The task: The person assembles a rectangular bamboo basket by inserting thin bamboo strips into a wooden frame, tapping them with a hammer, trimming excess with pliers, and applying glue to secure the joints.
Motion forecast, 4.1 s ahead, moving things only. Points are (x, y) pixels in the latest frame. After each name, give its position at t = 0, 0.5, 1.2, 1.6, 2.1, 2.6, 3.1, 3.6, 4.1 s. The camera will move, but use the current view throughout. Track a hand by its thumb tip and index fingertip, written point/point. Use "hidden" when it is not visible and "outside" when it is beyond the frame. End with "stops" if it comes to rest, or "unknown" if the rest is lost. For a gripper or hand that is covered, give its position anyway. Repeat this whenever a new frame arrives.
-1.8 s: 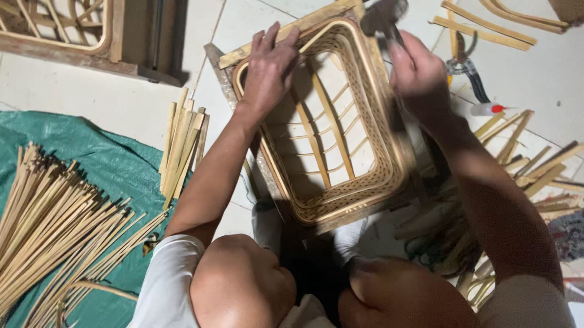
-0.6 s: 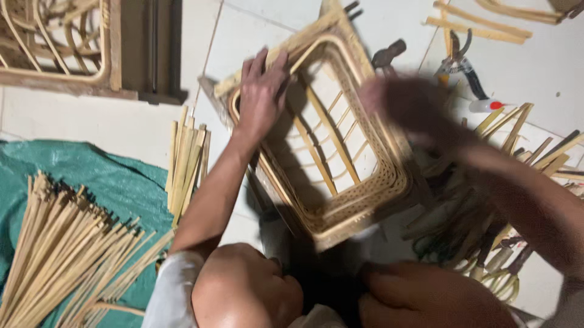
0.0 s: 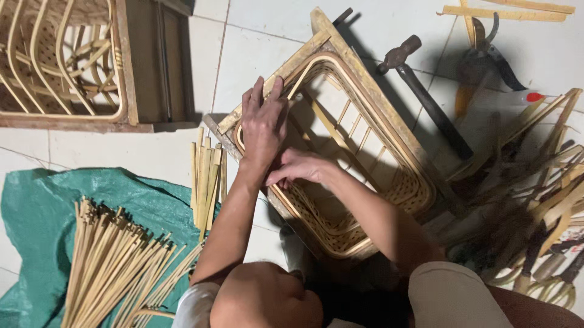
woven bamboo basket in wooden frame: (330, 150) (332, 148) (335, 152) (333, 157) (341, 151) (349, 150) (346, 150) (343, 148) (325, 152)
left hand: (287, 102)/(282, 103) (284, 103)/(280, 99) (283, 103)/(281, 93) (281, 105)/(279, 102) (286, 95)/(276, 73) (291, 94)/(285, 72) (288, 88)/(285, 69) (285, 87)/(275, 65) (276, 94)/(276, 78)
right hand: (269, 182)/(269, 176) (269, 181)/(267, 182) (272, 182)/(273, 183) (267, 182)/(267, 183) (379, 89)/(351, 85) (380, 101)/(351, 94) (354, 103)/(337, 101) (367, 35)/(371, 38) (553, 39)/(556, 44)

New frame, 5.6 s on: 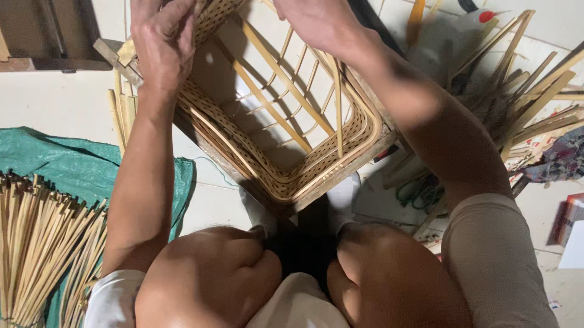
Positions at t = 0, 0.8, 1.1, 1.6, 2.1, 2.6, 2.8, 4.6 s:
woven bamboo basket in wooden frame: (269, 82) (269, 86) (269, 89) (265, 90) (271, 86) (282, 86) (289, 90) (287, 72)
bent bamboo strip: (332, 56) (325, 64) (326, 66) (316, 69) (326, 68) (331, 64) (328, 63) (264, 8)
left hand: (184, 12)/outside (193, 14)/outside (196, 11)/outside (204, 22)/outside (208, 23)/outside (212, 19)/outside (225, 31)/outside (191, 106)/(169, 110)
right hand: outside/(287, 10) (250, 1)/(264, 17) (249, 5)/(257, 20) (245, 29)/(234, 5) (250, 29)/(238, 6) (262, 28)/(258, 4) (275, 43)/outside unknown

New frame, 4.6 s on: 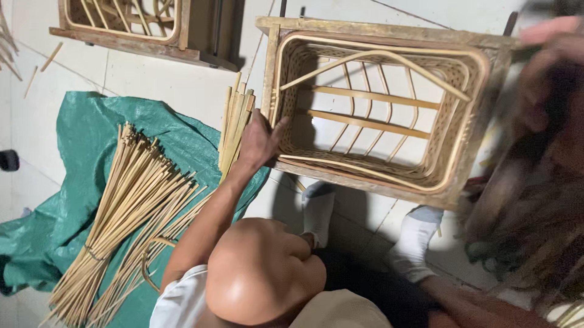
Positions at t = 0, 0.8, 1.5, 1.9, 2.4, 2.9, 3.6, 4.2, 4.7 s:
woven bamboo basket in wooden frame: (376, 109) (377, 107) (369, 101) (363, 106) (370, 103) (370, 101) (358, 112) (353, 109) (366, 107)
ball-peen hammer: hidden (299, 154) (300, 113) (329, 71) (298, 83) (305, 106) (402, 182) (501, 194) (533, 209)
left hand: (285, 121)/(264, 121) (281, 116)/(260, 110) (283, 93)/(266, 98) (284, 91)/(265, 89) (283, 91)/(267, 89) (291, 92)/(267, 88) (294, 98)/(268, 76) (341, 196)/(344, 166) (342, 193)/(336, 159)

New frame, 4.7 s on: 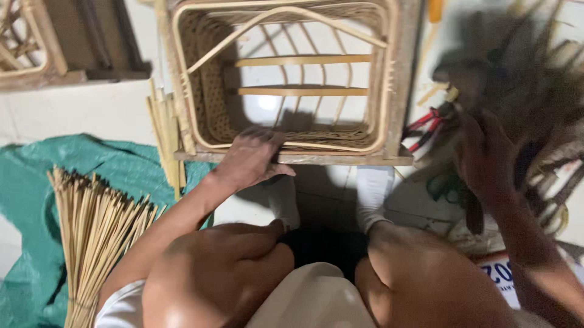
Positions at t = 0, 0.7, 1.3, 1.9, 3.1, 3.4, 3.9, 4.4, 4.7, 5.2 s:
woven bamboo basket in wooden frame: (287, 77) (297, 79) (283, 83) (260, 85) (293, 67) (283, 72) (273, 69) (263, 65) stops
ball-peen hammer: (470, 137) (436, 150) stops
red-handled pliers: (427, 128) (427, 128) (427, 128) (427, 128) hidden hidden (231, 129) (226, 127) (227, 129) (231, 131)
left hand: (293, 172)/(279, 139) (225, 98)/(222, 111) (244, 140)/(225, 146) (213, 175)/(219, 187) (229, 154)/(234, 170) (223, 154)/(223, 171) (228, 149)/(227, 169) (231, 145)/(230, 166) (234, 144)/(231, 164) (238, 144)/(236, 162)
right hand: (467, 128)/(466, 126) (430, 146)/(448, 138) (479, 97)/(483, 95) (468, 120)/(468, 121) (437, 121)/(461, 87) (397, 119)/(393, 71) (259, 131)/(252, 126) (247, 125)/(248, 122) (246, 129)/(255, 127) (254, 139)/(263, 127)

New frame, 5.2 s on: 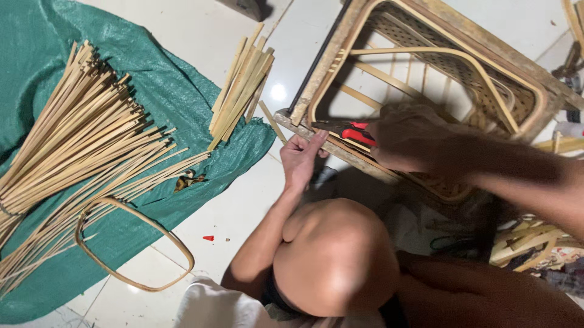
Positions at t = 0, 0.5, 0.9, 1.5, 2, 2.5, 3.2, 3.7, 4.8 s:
woven bamboo basket in wooden frame: (427, 96) (428, 118) (424, 127) (396, 131) (408, 113) (417, 112) (396, 113) (414, 120) (358, 108)
red-handled pliers: (354, 132) (558, 208) (459, 203) (464, 197) stops
bent bamboo strip: hidden hidden hidden (570, 97) (537, 103) (487, 112) (404, 111) (414, 121) (428, 102)
left hand: (321, 135)/(309, 151) (305, 102)/(280, 79) (336, 96)/(307, 82) (341, 171)/(361, 166) (349, 161)/(360, 160) (374, 181)/(385, 144) (322, 87)/(301, 62) (324, 89)/(307, 58) (310, 87)/(291, 86)
right hand: (383, 156)/(389, 147) (523, 220)/(525, 224) (448, 209)/(451, 215) outside unknown

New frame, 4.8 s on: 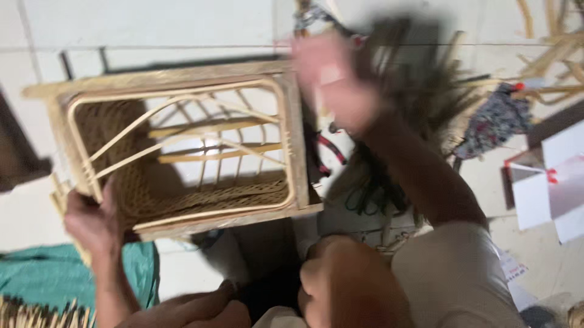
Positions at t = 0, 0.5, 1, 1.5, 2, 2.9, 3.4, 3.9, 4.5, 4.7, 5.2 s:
woven bamboo basket in wooden frame: (181, 153) (175, 139) (189, 136) (194, 134) (199, 129) (178, 137) (193, 133) (195, 127) (186, 127) (178, 133) (179, 133)
ball-peen hammer: (370, 146) (370, 146) (370, 146) (370, 146) (370, 146) (370, 146) (381, 140) (343, 170) (342, 177) (361, 181) (344, 213)
bent bamboo strip: hidden (382, 49) (309, 88) (186, 152) (207, 153) (181, 151) stops
left hand: (111, 181)/(98, 193) (117, 189)/(93, 182) (114, 188)/(68, 187) (106, 192)/(72, 193) (106, 194)/(70, 188) (169, 208)/(142, 187) (247, 215)/(229, 193) (246, 208)/(232, 187) (243, 207)/(244, 177) (239, 206)/(255, 183) (237, 206)/(258, 188)
right hand: (309, 62)/(306, 50) (382, 47)/(384, 54) (145, 91)/(120, 78) (113, 179)/(91, 173) (135, 182)/(123, 178) (353, 120)/(361, 117) (365, 144)/(372, 130) (307, 181)/(290, 159) (324, 188)/(324, 164) (342, 182)/(348, 169) (326, 208)/(320, 191)

